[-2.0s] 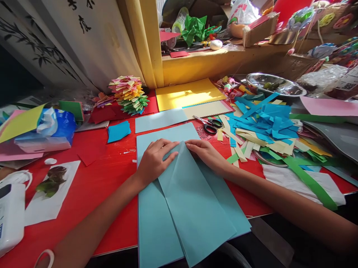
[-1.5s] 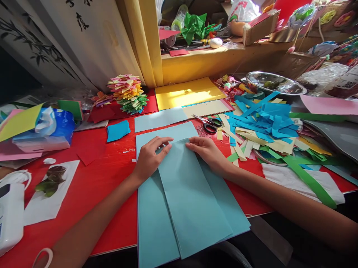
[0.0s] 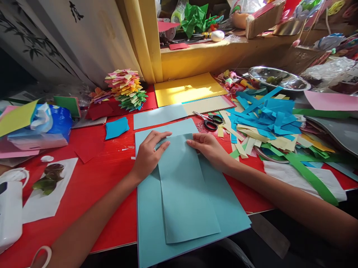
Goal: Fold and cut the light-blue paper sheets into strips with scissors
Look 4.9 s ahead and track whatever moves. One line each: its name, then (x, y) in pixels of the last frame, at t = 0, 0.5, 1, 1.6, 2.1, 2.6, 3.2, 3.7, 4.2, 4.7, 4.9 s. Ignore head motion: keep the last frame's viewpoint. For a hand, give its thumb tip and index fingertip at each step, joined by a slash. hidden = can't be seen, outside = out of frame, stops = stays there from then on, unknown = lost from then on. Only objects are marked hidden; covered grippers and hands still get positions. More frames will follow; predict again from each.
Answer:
folded light-blue paper sheet: (185, 185) (186, 182) (186, 181) (183, 181) (185, 189) (188, 191) (195, 191) (195, 188) (193, 187) (195, 188) (197, 188)
left hand: (169, 142)/(174, 134) (169, 141)/(173, 134) (169, 141)/(172, 135) (165, 139)/(168, 135) (170, 142)/(173, 135) (169, 143)/(176, 139) (172, 145)/(179, 141) (171, 144)/(178, 138) (170, 143)/(176, 136) (170, 144)/(178, 138) (170, 145)/(180, 139)
right hand: (186, 142)/(193, 148) (189, 139)/(183, 131) (190, 138)/(186, 134) (187, 137)/(194, 146) (186, 142)/(190, 148) (188, 137)/(186, 145) (189, 137)/(185, 144) (189, 135)/(187, 137) (188, 139)/(192, 143) (188, 140)/(197, 145) (190, 140)/(197, 143)

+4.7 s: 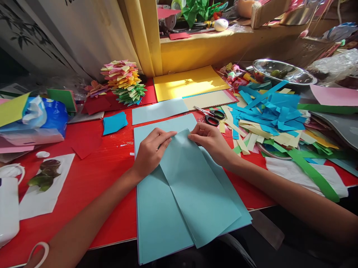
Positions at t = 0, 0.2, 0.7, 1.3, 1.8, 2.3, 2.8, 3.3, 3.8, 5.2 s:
folded light-blue paper sheet: (196, 185) (198, 185) (199, 186) (205, 181) (206, 180) (207, 179) (208, 179) (208, 177) (208, 177) (209, 180)
left hand: (170, 139)/(179, 133) (170, 141)/(180, 134) (170, 144)/(183, 143) (174, 148)/(184, 144) (195, 178)/(208, 171) (209, 215)/(219, 182) (215, 214)/(226, 186) (219, 211)/(237, 197) (228, 223)/(240, 194) (196, 182)/(208, 173)
right hand: (189, 136)/(198, 140) (191, 135)/(198, 139) (188, 135)/(188, 133) (191, 137)/(190, 140) stops

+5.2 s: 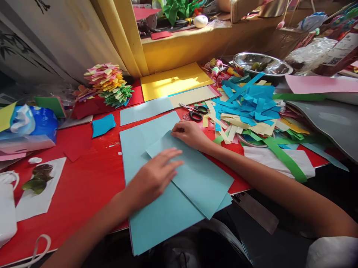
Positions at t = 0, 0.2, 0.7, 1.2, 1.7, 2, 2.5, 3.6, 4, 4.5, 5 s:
folded light-blue paper sheet: (190, 171) (189, 171) (188, 173) (183, 169) (183, 168) (184, 169) (183, 170) (194, 208) (166, 182) (164, 186) (164, 181)
left hand: (176, 174)/(187, 165) (158, 174)/(170, 171) (144, 181)/(168, 173) (131, 165)/(150, 153) (132, 163)/(149, 151) (140, 162)/(149, 151) (189, 207)/(193, 187) (172, 128)/(174, 136) (173, 133)/(173, 134) (175, 136)/(175, 138) (174, 136)/(174, 138)
right hand: (174, 133)/(174, 136) (174, 133)/(173, 135) (171, 138)/(168, 132) (186, 210)/(173, 196) (211, 227)/(195, 217) (219, 234)/(211, 231) (214, 228)/(207, 220) (179, 105)/(189, 126) (175, 133)/(177, 139) (172, 133)/(175, 135) (174, 131)/(177, 134)

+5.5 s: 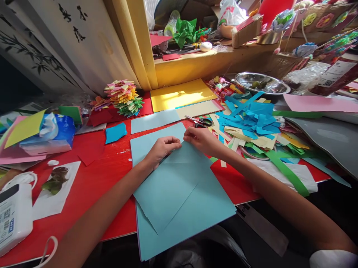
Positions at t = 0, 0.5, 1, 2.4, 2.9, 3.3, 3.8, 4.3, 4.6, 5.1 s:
folded light-blue paper sheet: (172, 182) (183, 169) (187, 155) (166, 175) (167, 183) (172, 176) (181, 158) (178, 155) (184, 148) (184, 149)
left hand: (183, 145)/(181, 146) (183, 146)/(179, 147) (176, 144)/(173, 144) (177, 142)/(177, 141) (181, 145)/(181, 146) (181, 144)/(178, 147) (176, 143)/(173, 145) (168, 144)/(165, 145) (161, 143)/(158, 145) (139, 142)/(137, 145)
right hand: (185, 138)/(187, 141) (194, 128)/(193, 131) (202, 119)/(200, 121) (181, 138)/(185, 142) (181, 142)/(182, 145) (188, 131)/(189, 136) (201, 117)/(200, 122) (199, 119)/(199, 124) (205, 116)/(205, 120) (204, 118)/(203, 121)

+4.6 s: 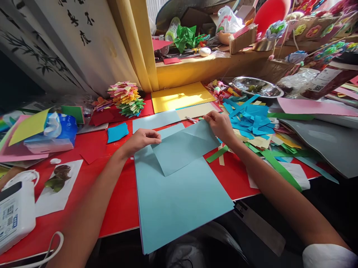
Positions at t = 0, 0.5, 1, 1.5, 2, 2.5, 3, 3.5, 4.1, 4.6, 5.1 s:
folded light-blue paper sheet: (185, 147) (185, 149) (165, 175) (169, 173) (182, 158) (192, 144) (189, 146) (165, 178) (169, 183) (178, 171) (195, 148)
left hand: (163, 142)/(160, 143) (142, 140)/(140, 143) (178, 140)/(179, 141) (177, 142)/(177, 143) (175, 142)/(174, 144) (170, 142)/(169, 143) (156, 145)/(153, 146) (177, 143)/(178, 143) (181, 145)/(179, 147) (176, 144)/(174, 148) (168, 146)/(167, 148)
right hand: (205, 116)/(204, 121) (203, 119)/(202, 122) (180, 138)/(181, 142) (182, 136)/(183, 139) (197, 121)/(197, 124) (211, 112)/(210, 114) (209, 115)/(207, 117) (182, 141)/(183, 143) (183, 141)/(184, 145) (193, 129)/(192, 133) (211, 113)/(210, 116)

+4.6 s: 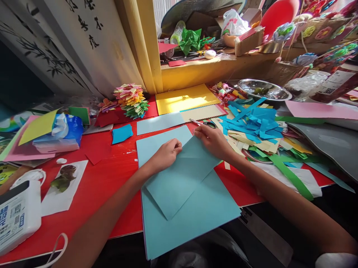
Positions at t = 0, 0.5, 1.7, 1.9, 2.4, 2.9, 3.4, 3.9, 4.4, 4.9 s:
folded light-blue paper sheet: (182, 174) (200, 151) (176, 182) (176, 185) (191, 168) (203, 151) (190, 153) (175, 186) (184, 172) (199, 154)
left hand: (181, 147)/(179, 151) (173, 149)/(172, 151) (186, 147)/(188, 148) (186, 149)/(185, 151) (184, 152)/(184, 153) (180, 151)/(179, 151) (179, 139)/(179, 138) (190, 147)/(190, 148) (186, 146)/(186, 148) (182, 147)/(181, 148)
right hand: (198, 132)/(198, 136) (217, 116)/(215, 119) (190, 142)/(191, 145) (190, 142)/(190, 145) (205, 127)/(204, 129) (224, 111)/(223, 114) (209, 123)/(209, 127) (191, 145)/(191, 148) (201, 131)/(201, 134) (216, 119)/(215, 122)

